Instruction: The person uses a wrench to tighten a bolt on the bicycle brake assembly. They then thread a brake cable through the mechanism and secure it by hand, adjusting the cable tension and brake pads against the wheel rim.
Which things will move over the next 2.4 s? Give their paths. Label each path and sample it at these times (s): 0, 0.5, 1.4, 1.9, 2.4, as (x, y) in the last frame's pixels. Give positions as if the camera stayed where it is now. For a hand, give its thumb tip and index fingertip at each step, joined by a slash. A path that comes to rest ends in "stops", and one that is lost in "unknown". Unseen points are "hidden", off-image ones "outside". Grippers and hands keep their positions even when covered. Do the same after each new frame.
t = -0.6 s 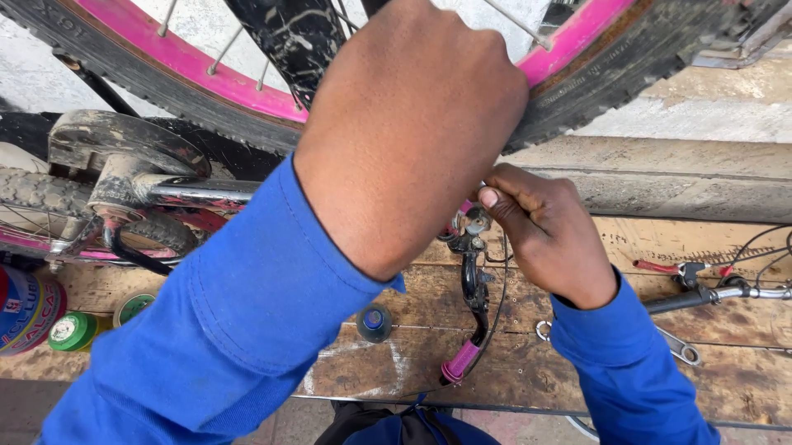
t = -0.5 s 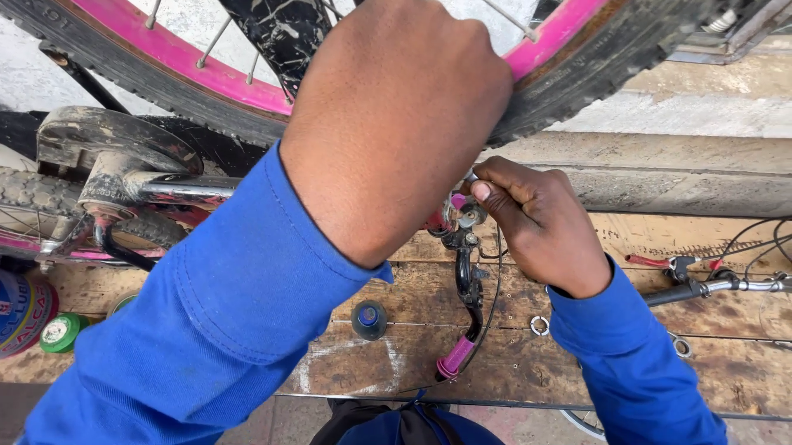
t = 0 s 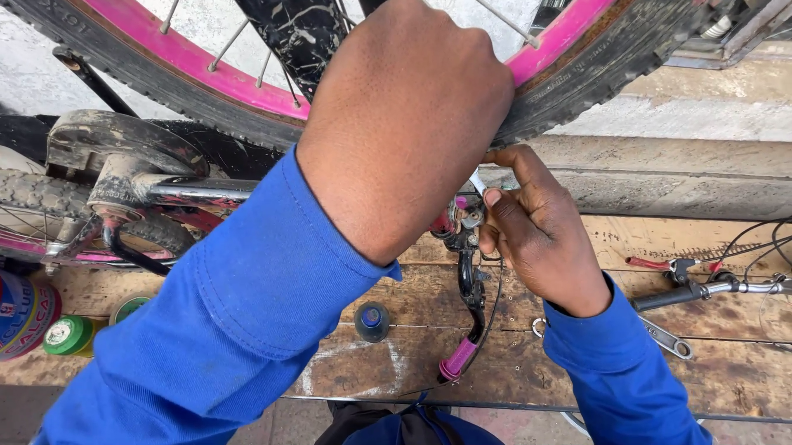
small silver wrench: (480, 187) (488, 188) (506, 213) (498, 239) (497, 168)
bicycle with pink rims: (291, 124) (297, 131) (307, 131) (313, 136) (287, 116)
left hand: (451, 95)/(458, 130) (448, 93)/(464, 136) (445, 80)/(464, 158) (451, 86)/(474, 143) (416, 81)/(429, 173)
right hand: (489, 190)/(477, 171) (487, 195)/(471, 184) (502, 192)/(473, 170) (504, 202)/(477, 191) (498, 170)/(491, 183)

